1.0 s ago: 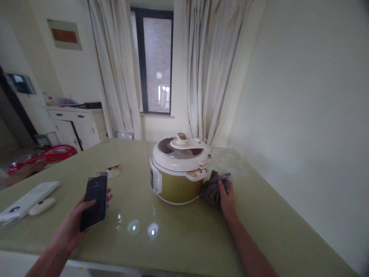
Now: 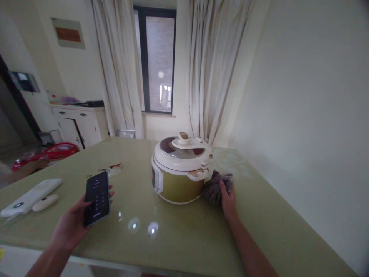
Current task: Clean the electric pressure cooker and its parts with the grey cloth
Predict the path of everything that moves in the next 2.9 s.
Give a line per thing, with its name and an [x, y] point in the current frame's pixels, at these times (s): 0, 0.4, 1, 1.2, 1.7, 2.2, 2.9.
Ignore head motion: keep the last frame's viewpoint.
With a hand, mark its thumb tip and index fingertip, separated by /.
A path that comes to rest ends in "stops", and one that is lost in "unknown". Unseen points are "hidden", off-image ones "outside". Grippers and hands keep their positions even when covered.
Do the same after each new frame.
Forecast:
left hand: [99, 205]/[103, 183] [100, 204]/[101, 184] [95, 204]/[98, 182] [91, 202]/[98, 181] [93, 203]/[98, 181] [99, 208]/[99, 182] [104, 207]/[93, 182]

